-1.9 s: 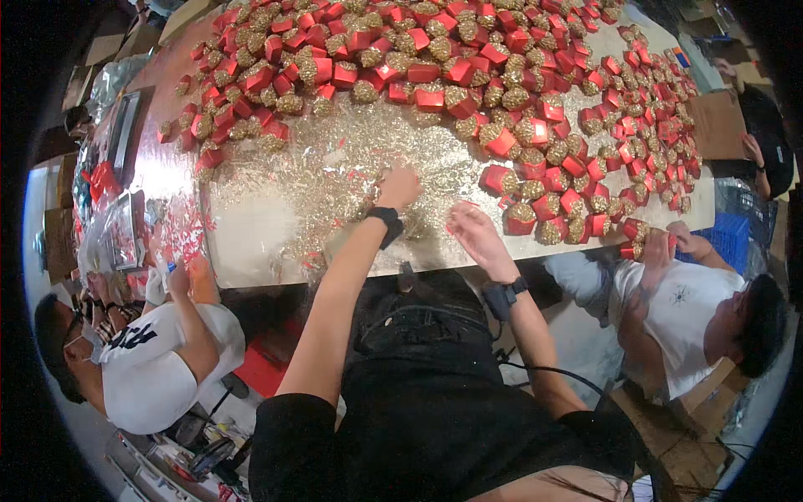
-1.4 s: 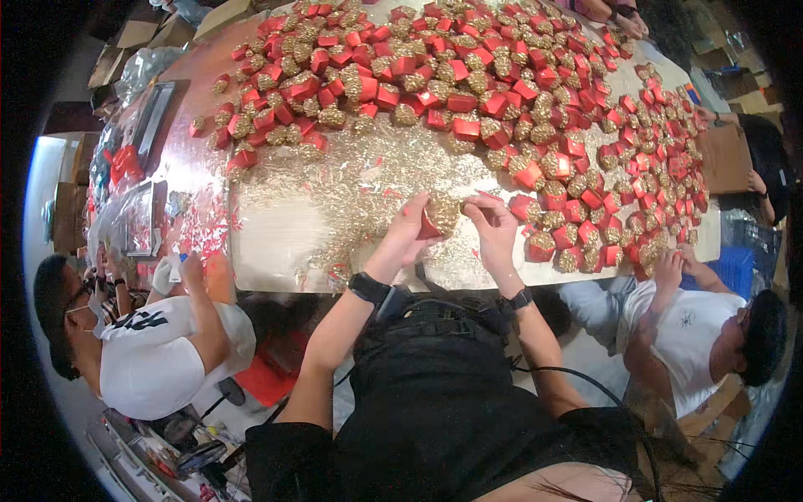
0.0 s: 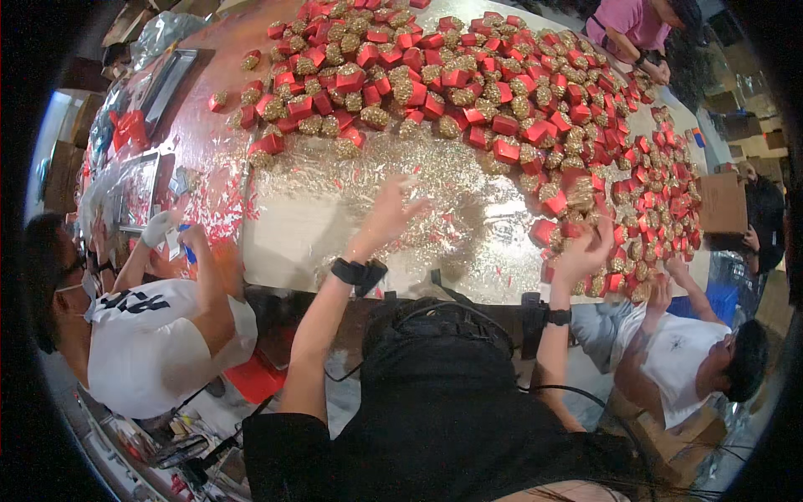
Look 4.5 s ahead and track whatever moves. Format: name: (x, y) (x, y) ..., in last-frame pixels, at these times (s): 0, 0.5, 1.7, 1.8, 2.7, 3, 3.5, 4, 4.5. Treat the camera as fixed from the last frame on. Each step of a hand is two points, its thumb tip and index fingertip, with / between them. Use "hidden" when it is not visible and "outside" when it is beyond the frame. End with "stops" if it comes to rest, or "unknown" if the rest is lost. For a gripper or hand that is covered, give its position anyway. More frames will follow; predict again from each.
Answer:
red and gold glitter ornament: (349, 143) (351, 140) (356, 226) (356, 228) (411, 234) (418, 240) (409, 251) stops
left hand: (423, 201)/(404, 177) (359, 154)/(346, 130) (368, 241)/(346, 223) (371, 242)/(348, 225) (417, 246)/(408, 223) (420, 258)/(407, 231) (416, 262)/(405, 234) (417, 261)/(400, 241) (416, 259)/(400, 239)
right hand: (576, 227)/(587, 216) (505, 264)/(504, 260) unknown

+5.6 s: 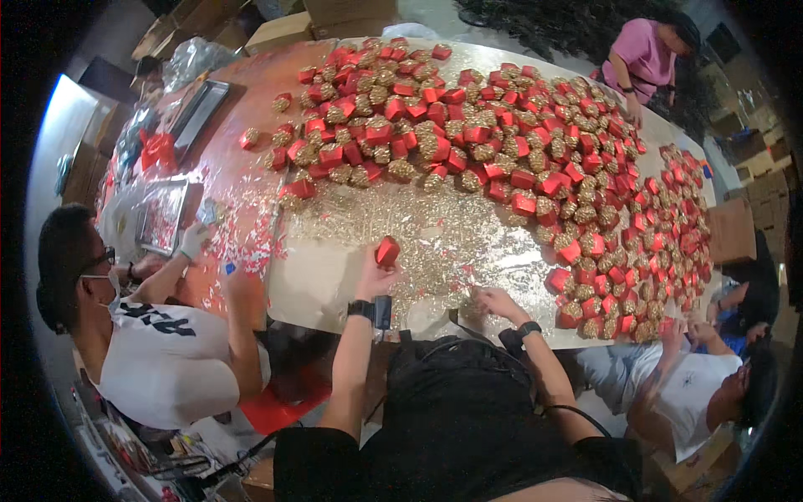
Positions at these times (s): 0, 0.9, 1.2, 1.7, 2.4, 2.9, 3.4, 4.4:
red and gold glitter ornament: (386, 251) (440, 244) (447, 271) (465, 266) (479, 285) (491, 295) (493, 294) hidden
red paper tag: hidden hidden (503, 230) (507, 247) (513, 266) (520, 267) (514, 274) hidden
left hand: (378, 243)/(387, 247) (444, 241)/(425, 236) (457, 280)/(440, 255) (469, 280)/(458, 253) (482, 301)/(476, 273) (489, 311)/(483, 282) (494, 312)/(486, 281) (388, 316)/(355, 281)
right hand: (480, 294)/(478, 301) (472, 278)/(457, 285) (491, 252)/(485, 240) (498, 250)/(495, 246) (515, 277)/(513, 267) (526, 295)/(522, 285) (523, 284)/(518, 281) (523, 314)/(526, 303)

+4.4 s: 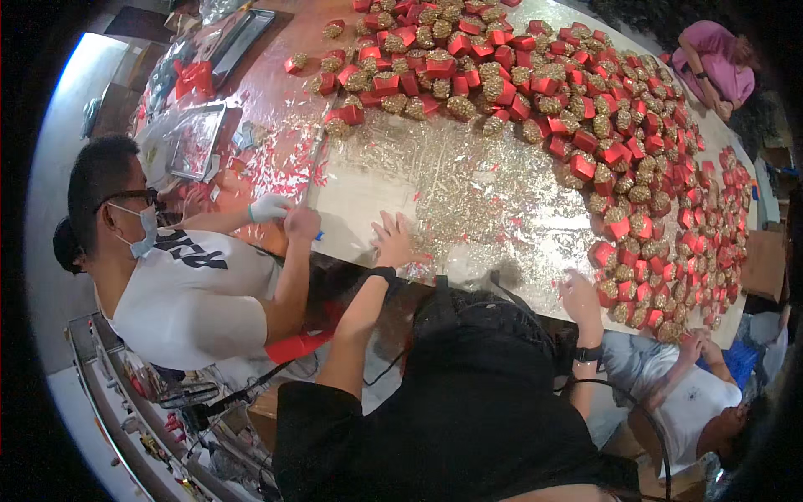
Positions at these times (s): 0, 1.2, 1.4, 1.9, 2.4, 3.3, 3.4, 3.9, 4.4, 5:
red and gold glitter ornament: hidden hidden hidden hidden hidden (522, 212) (524, 214) (531, 242) (543, 266) hidden
red paper tag: hidden hidden hidden hidden (592, 258) (611, 194) (602, 195) (569, 229) (570, 246) hidden
left hand: (425, 257)/(395, 215) (372, 197)/(359, 195) (434, 220)/(417, 208) (517, 246)/(511, 227) (578, 149)/(585, 140) (530, 220)/(521, 187) (530, 223)/(521, 189) (532, 262)/(532, 223) (543, 287)/(557, 247) (499, 140)/(485, 112)
right hand: (563, 280)/(568, 270) (540, 287)/(546, 283) (534, 269)/(537, 256) (515, 262)/(508, 269) (592, 259)/(574, 265) (578, 206)/(569, 195) (574, 210)/(566, 199) (564, 239)/(561, 233) (572, 258)/(569, 255) (572, 279)/(587, 270)

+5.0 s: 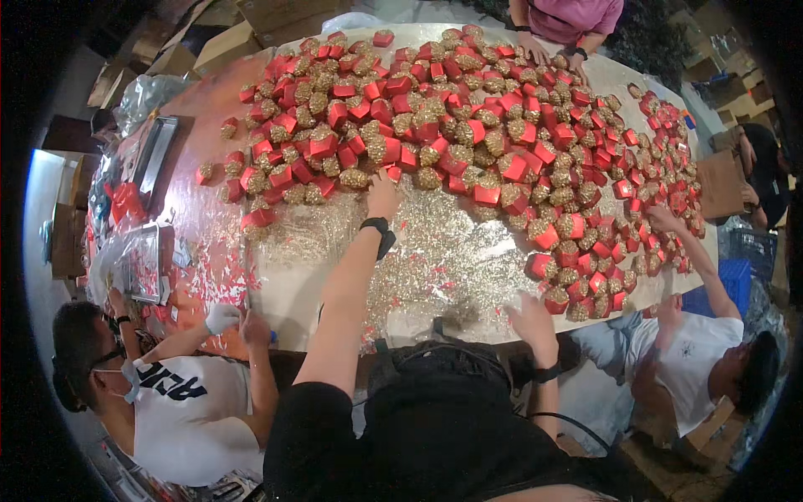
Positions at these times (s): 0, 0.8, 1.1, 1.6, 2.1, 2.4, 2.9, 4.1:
red and gold glitter ornament: (390, 176) (339, 324) (339, 328) (338, 332) (336, 355) (323, 364) (347, 332) (459, 331)
red paper tag: hidden hidden hidden hidden (317, 284) (325, 278) (386, 285) hidden
left hand: (402, 194)/(381, 172) (350, 313)/(342, 309) (356, 318)/(342, 311) (359, 323)/(347, 312) (358, 352)/(342, 339) (346, 357)/(331, 351) (377, 326)/(359, 307) (455, 364)/(453, 337)
right hand: (509, 308)/(523, 293) (457, 317)/(459, 303) (459, 322)/(462, 310) (442, 321)/(445, 307) (347, 289)/(344, 283) (338, 275)/(335, 270) (384, 293)/(382, 285) (510, 285)/(510, 280)

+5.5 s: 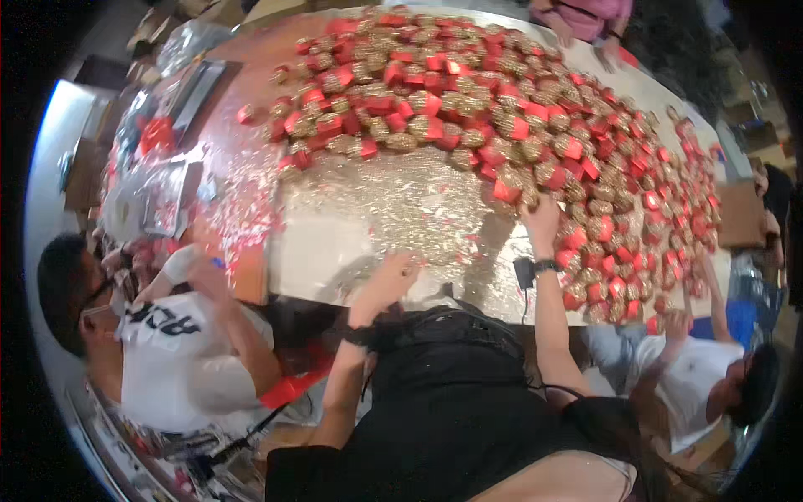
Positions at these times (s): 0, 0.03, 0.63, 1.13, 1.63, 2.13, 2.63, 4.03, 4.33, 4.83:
red and gold glitter ornament: (531, 198) (528, 202) (418, 274) (395, 276) (384, 281) (366, 280) (348, 279) (415, 290) (447, 292) (464, 300)
red paper tag: hidden hidden hidden hidden hidden hidden (388, 249) (465, 261) (471, 275) (499, 282)
left hand: (415, 274)/(409, 257) (419, 269)/(411, 251) (424, 288)/(418, 261) (405, 284)/(391, 264) (396, 290)/(382, 273) (376, 285)/(363, 274) (361, 280)/(345, 275) (434, 303)/(416, 270) (460, 305)/(446, 273) (473, 311)/(464, 280)
right hand: (527, 206)/(539, 195) (523, 207)/(535, 198) (443, 285)/(429, 269) (340, 444)/(300, 455) (414, 285)/(395, 275) (503, 290)/(509, 290) (454, 271)/(451, 262) (458, 276)/(459, 264) (471, 283)/(468, 271) (496, 286)/(491, 278)

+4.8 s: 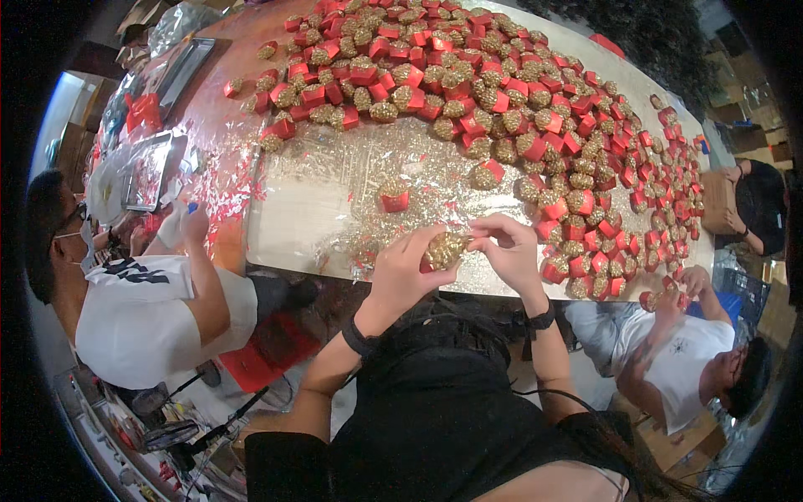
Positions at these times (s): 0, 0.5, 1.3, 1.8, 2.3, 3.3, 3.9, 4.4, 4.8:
red and gold glitter ornament: (443, 251) (460, 261) (547, 226) hidden hidden hidden hidden hidden hidden
red and gold glitter ornament: (394, 195) (394, 195) (406, 198) (392, 235) (387, 230) (391, 241) (403, 243) (404, 245) (406, 251)
red paper tag: (479, 232) (488, 250) hidden hidden hidden hidden hidden hidden hidden
left hand: (453, 263)/(443, 229) (463, 277)/(461, 241) (419, 216)/(403, 184) (396, 252)/(407, 221) (396, 245)/(390, 225) (399, 254)/(393, 231) (408, 259)/(402, 236) (408, 262)/(404, 238) (411, 265)/(406, 244)
right hand: (476, 240)/(471, 230) (498, 252)/(484, 248) (530, 244)/(542, 229) (412, 243)/(411, 224) (419, 247)/(417, 239) (433, 257)/(437, 256) (439, 261)/(445, 261) (434, 262)/(436, 257) (432, 265)/(434, 263)

